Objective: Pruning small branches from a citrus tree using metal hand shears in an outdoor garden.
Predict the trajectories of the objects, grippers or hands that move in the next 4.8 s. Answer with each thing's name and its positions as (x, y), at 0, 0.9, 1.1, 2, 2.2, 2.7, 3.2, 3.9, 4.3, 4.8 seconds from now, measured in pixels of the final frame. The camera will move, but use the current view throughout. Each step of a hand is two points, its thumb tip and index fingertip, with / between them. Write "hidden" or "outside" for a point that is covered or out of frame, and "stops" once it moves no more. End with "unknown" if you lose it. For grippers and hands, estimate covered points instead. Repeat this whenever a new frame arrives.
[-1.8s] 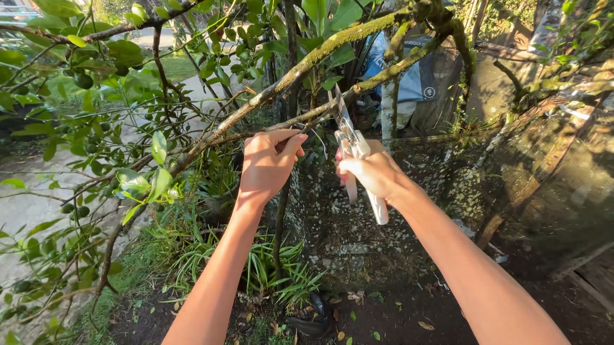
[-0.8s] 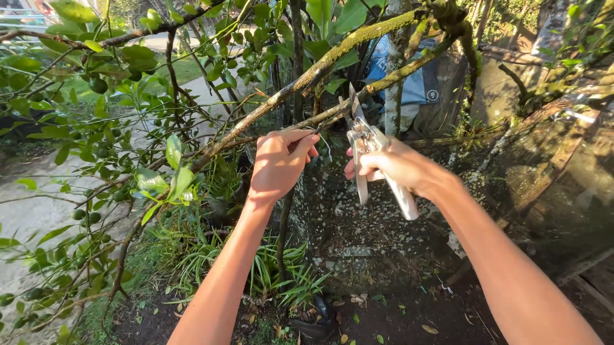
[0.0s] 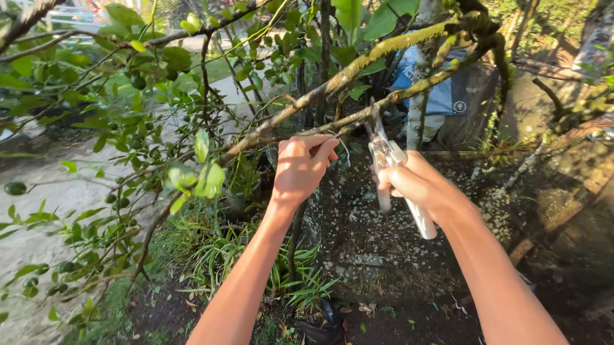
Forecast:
metal pruning shears: (386, 156) (323, 154) (316, 151) (298, 147) (297, 140) (292, 133) (289, 138) (291, 145) (294, 144) (307, 155)
left hand: (335, 141)/(336, 143) (267, 124)/(256, 116) (264, 121)/(257, 115) (259, 131)/(250, 126) (257, 134)/(247, 125) (253, 139)/(246, 130) (248, 141)/(246, 139) (244, 138)/(250, 139) (243, 137)/(250, 146) (252, 139)/(256, 147)
right hand: (387, 185)/(386, 182) (323, 172)/(306, 164) (314, 167)/(294, 164) (299, 162)/(293, 165) (295, 153)/(280, 155) (291, 144)/(274, 149) (282, 137)/(272, 146) (277, 149)/(275, 155) (284, 139)/(283, 153) (292, 161)/(293, 165)

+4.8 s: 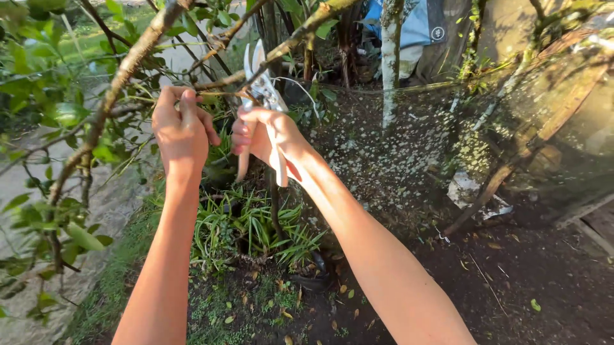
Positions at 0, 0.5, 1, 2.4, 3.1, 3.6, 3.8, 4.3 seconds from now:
metal pruning shears: (263, 102) (333, 140) (426, 174) (526, 241) (612, 273) outside outside outside
thin forked leafy twig: (146, 99) (212, 126) (318, 122) (480, 124) (565, 177) outside outside outside
left hand: (188, 91)/(197, 101) (261, 137)/(265, 142) (367, 161)/(368, 169) (463, 183)/(469, 172) (526, 220)/(529, 218) outside outside outside
right hand: (245, 112)/(247, 118) (315, 158)/(315, 155) (402, 180)/(407, 188) (496, 237)/(494, 238) (576, 266)/(564, 254) outside outside outside

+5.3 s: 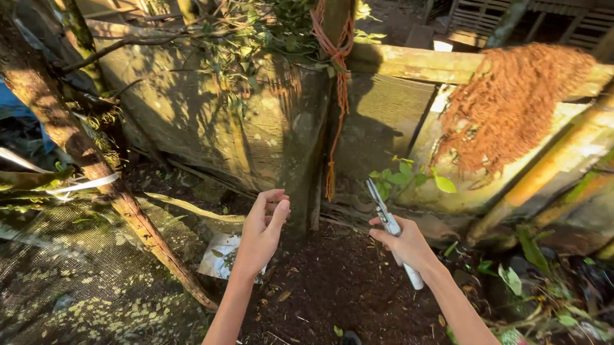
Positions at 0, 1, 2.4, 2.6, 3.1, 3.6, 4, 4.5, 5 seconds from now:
metal pruning shears: (389, 224) (316, 157) (192, 97) (169, 86) (149, 71) (191, 21) (230, 43) (232, 46) (185, 22)
left hand: (285, 202)/(284, 192) (249, 145)/(246, 140) (145, 94)/(134, 86) (116, 79)/(111, 75) (87, 52)/(73, 42) (106, 35)/(85, 23) (158, 47)/(129, 30) (159, 29)/(142, 20) (100, 17)/outside
right hand: (373, 232)/(371, 226) (304, 169)/(302, 169) (183, 107)/(180, 110) (156, 102)/(152, 101) (137, 87)/(131, 89) (176, 31)/(177, 49) (215, 48)/(209, 57) (221, 54)/(212, 64) (171, 34)/(156, 46)

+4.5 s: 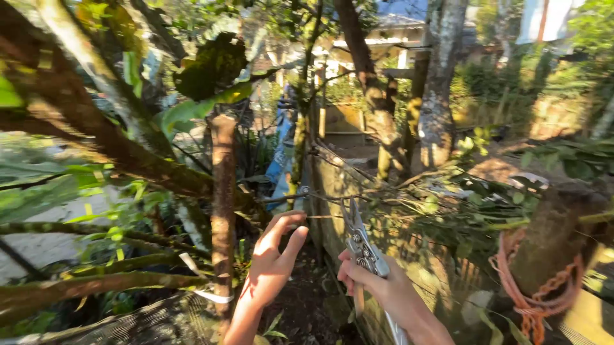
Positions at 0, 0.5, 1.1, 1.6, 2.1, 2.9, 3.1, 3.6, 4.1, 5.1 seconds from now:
metal pruning shears: (366, 255) (312, 244) outside outside outside hidden hidden hidden hidden hidden
left hand: (304, 229)/(301, 214) (241, 238)/(239, 205) outside/(106, 314) outside outside unknown
right hand: (348, 262)/(341, 261) (290, 255)/(284, 250) outside outside outside unknown

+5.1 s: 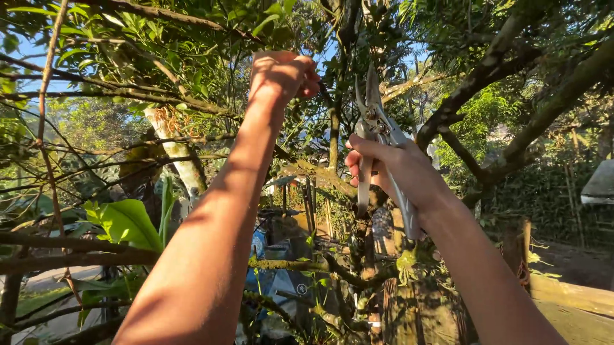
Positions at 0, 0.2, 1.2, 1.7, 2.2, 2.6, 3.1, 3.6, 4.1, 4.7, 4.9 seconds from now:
metal pruning shears: (380, 134) (375, 138) (379, 165) (319, 185) (292, 216) (332, 286) (411, 337) (360, 279) (343, 270) (373, 266) (417, 270)
left hand: (310, 58)/(315, 68) (295, 46)/(301, 56) (292, 77)/(298, 76) (253, 137)/(267, 142) (204, 250)/(219, 253) (231, 279)/(242, 278) (260, 270)/(264, 264) (268, 250)/(266, 240) (271, 248)/(272, 241) (267, 245)/(266, 238) (272, 247)/(274, 233)
right hand: (355, 139)/(351, 148) (349, 147)/(344, 156) (353, 169)/(351, 185) (298, 194)/(293, 202) (266, 228)/(263, 228) (303, 301)/(304, 309) outside (350, 311)/(382, 309) (341, 288)/(359, 282) (361, 285)/(375, 275) (401, 298)/(426, 293)

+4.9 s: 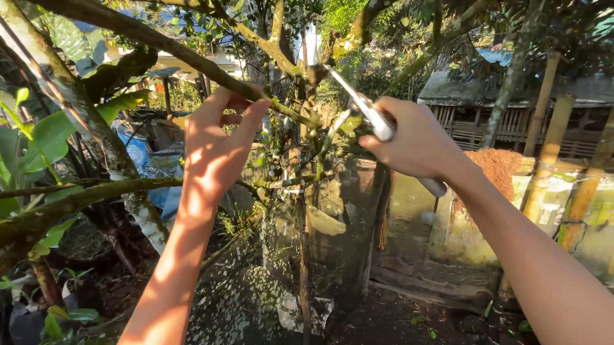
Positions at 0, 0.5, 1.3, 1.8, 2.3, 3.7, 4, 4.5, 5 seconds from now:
metal pruning shears: (379, 122) (404, 153) (404, 162) (393, 176) (383, 194) (513, 258) (541, 268) (550, 296) (555, 328)
small pale green sprig: (335, 127) (335, 124) (335, 134) (332, 145) (332, 123) hidden hidden hidden hidden
left hand: (262, 104)/(256, 91) (316, 141)/(316, 133) (314, 161)/(316, 161) (314, 176)/(317, 170) (321, 172)/(315, 144) (306, 233)/(297, 208) (370, 261)/(353, 234) (420, 312)/(387, 275) outside/(372, 296)
right hand: (366, 144)/(382, 139) (391, 172)/(408, 163) (390, 178)/(403, 156) (380, 194)/(395, 178) (368, 211)/(383, 192) (493, 275)/(502, 248) (524, 289)/(523, 260) (542, 323)/(536, 282) outside/(536, 314)

